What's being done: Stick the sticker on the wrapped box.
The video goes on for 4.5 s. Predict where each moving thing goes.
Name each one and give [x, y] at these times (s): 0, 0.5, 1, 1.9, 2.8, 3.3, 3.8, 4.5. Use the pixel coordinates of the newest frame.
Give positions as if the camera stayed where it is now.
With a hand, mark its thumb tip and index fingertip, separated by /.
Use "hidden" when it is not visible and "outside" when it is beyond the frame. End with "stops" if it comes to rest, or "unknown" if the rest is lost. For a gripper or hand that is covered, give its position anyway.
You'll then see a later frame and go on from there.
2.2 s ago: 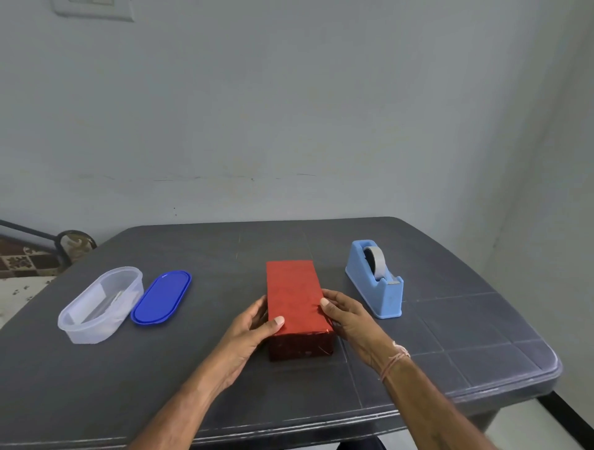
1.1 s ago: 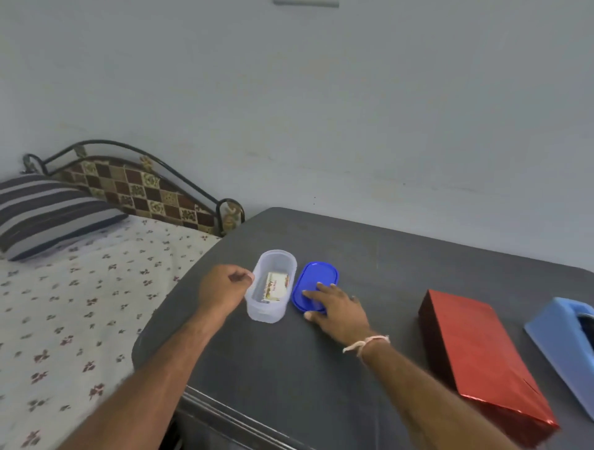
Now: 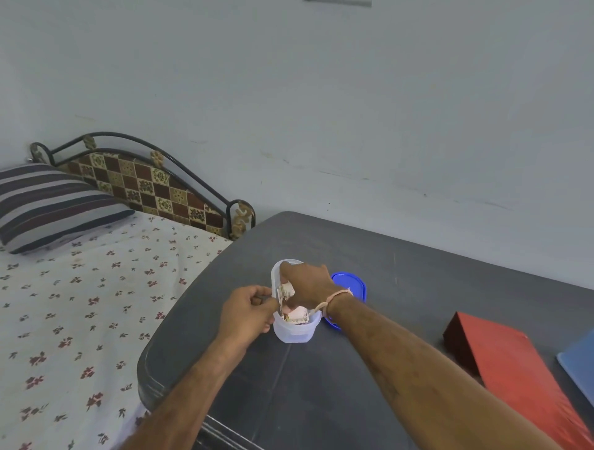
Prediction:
white sticker with floral border: [293, 304] [294, 303] [308, 289] outside outside outside outside outside
left hand: [272, 303]/[274, 297] [271, 302]/[273, 295] [274, 292]/[266, 284] [414, 414]/[418, 417] outside/[434, 439] [441, 443]/[443, 446] outside/[442, 447] [422, 447]/outside
right hand: [284, 305]/[285, 278] [295, 277]/[296, 277] [315, 273]/[313, 278] [427, 411]/[423, 409] [450, 444]/[441, 441] [454, 442]/[449, 446] [454, 445]/[446, 448] [442, 443]/[433, 440]

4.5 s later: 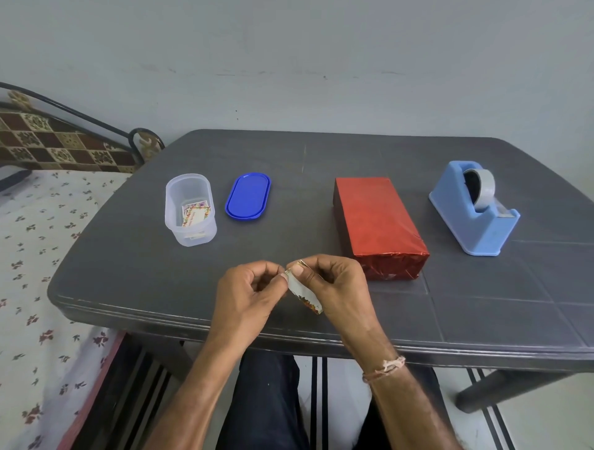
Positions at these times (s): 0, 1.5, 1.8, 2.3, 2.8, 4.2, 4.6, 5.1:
left hand: [284, 275]/[292, 282] [287, 279]/[291, 286] [287, 281]/[291, 288] [277, 280]/[291, 281] [285, 279]/[291, 283] [281, 272]/[287, 276] [282, 274]/[286, 277] [280, 270]/[284, 272]
right hand: [295, 267]/[291, 268] [293, 270]/[290, 268] [292, 272]/[288, 271] [302, 268]/[296, 266] [296, 268]/[291, 267] [302, 266]/[288, 257] [298, 265]/[284, 262] [287, 270]/[279, 256]

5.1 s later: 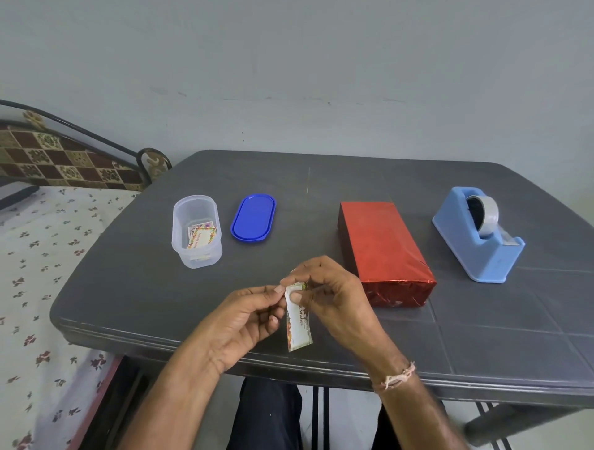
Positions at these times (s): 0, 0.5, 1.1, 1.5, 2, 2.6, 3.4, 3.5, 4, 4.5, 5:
white sticker with floral border: [298, 316] [294, 269] [320, 243] [321, 245] [349, 200] [392, 192] [373, 204] [372, 203] [371, 208] stops
pale yellow backing paper: hidden [279, 285] [282, 272] stops
left hand: [286, 294]/[291, 297] [267, 277]/[273, 281] [259, 250]/[265, 247] [322, 222]/[318, 202] [333, 184]/[334, 181] [360, 201]/[358, 201] [353, 203]/[352, 214] [353, 204]/[351, 215] [353, 210]/[351, 216] [353, 215]/[347, 213] [349, 214]/[348, 205]
right hand: [293, 294]/[285, 280] [318, 253]/[315, 253] [335, 217]/[334, 222] [325, 211]/[327, 214] [357, 222]/[359, 220] [416, 198]/[418, 213] [389, 204]/[399, 219] [390, 204]/[398, 218] [391, 208]/[398, 219] [392, 210]/[400, 208] [386, 215]/[390, 211]

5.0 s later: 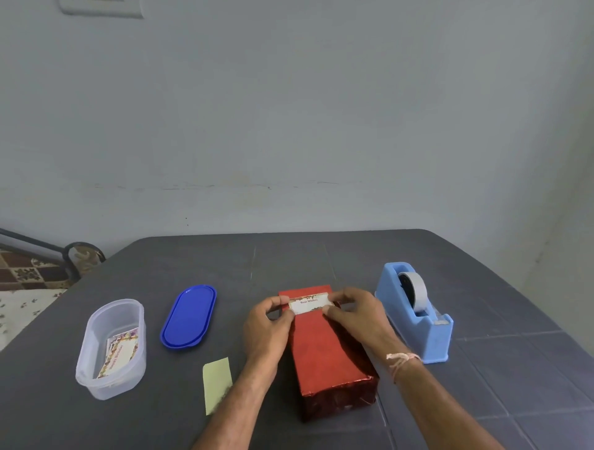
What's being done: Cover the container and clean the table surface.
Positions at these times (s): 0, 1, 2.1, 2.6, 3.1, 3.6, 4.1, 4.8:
clear plastic container: [111, 349] [123, 346] [128, 347] [111, 353] [119, 364] [146, 383] [144, 366] [112, 362]
blue oval lid: [188, 316] [188, 316] [141, 301] [138, 342] [141, 351] [151, 374] [146, 355] [116, 337]
left hand: [289, 307]/[287, 298] [105, 341]/[96, 352] [92, 335]/[135, 321] [103, 322]/[117, 315] [112, 333]/[138, 325] [134, 348]/[158, 349] [116, 329]/[135, 369] [104, 342]/[99, 329]
right hand: [325, 305]/[329, 299] [161, 316]/[219, 299] [136, 302]/[133, 301] [109, 342]/[134, 317] [100, 353]/[147, 312] [155, 300]/[175, 317] [155, 318]/[161, 330] [123, 350]/[127, 339]

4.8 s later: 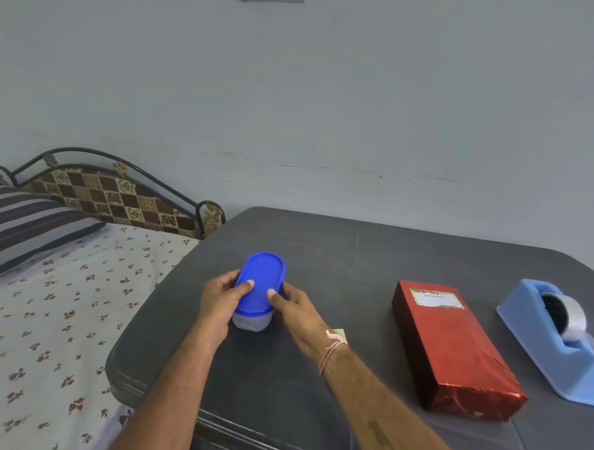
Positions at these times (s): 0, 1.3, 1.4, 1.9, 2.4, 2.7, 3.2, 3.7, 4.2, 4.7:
red wrapped box: [455, 348] [430, 318] [404, 296] [323, 251] [317, 252] stops
white sticker with floral border: [437, 299] [425, 275] [402, 255] [329, 224] [323, 226] stops
light blue tape dispenser: [552, 339] [552, 339] [552, 339] [552, 339] [552, 339] [552, 339] [548, 336] outside outside outside
left hand: [253, 284]/[247, 273] [425, 321]/[418, 303] [398, 296]/[391, 279] [320, 245]/[311, 243] [321, 235]/[297, 228] [407, 246]/[378, 236] [581, 345]/[566, 340] outside outside outside
right hand: [266, 294]/[264, 287] [453, 318]/[449, 303] [428, 298]/[426, 281] [337, 254]/[338, 244] [353, 241]/[356, 245] [432, 252]/[425, 249] outside outside outside outside

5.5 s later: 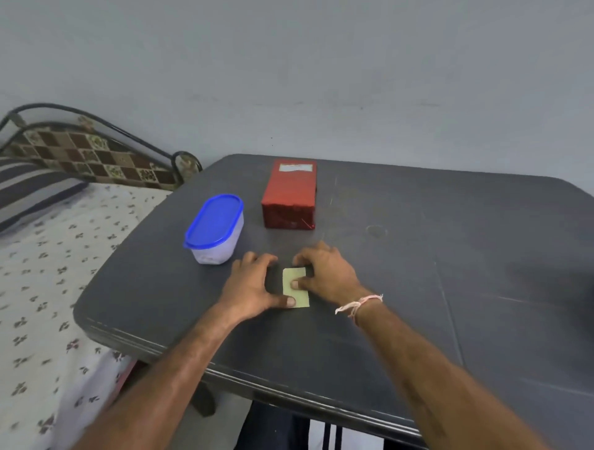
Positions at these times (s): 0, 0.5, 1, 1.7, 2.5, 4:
pale yellow backing paper: [295, 288] [323, 239] [377, 186] [523, 97] outside outside
left hand: [297, 303]/[277, 261] [314, 240]/[313, 234] [377, 190]/[376, 179] [516, 99]/[515, 93] outside outside
right hand: [294, 285]/[296, 266] [327, 230]/[331, 224] [385, 189]/[374, 191] [532, 95]/[522, 101] outside outside

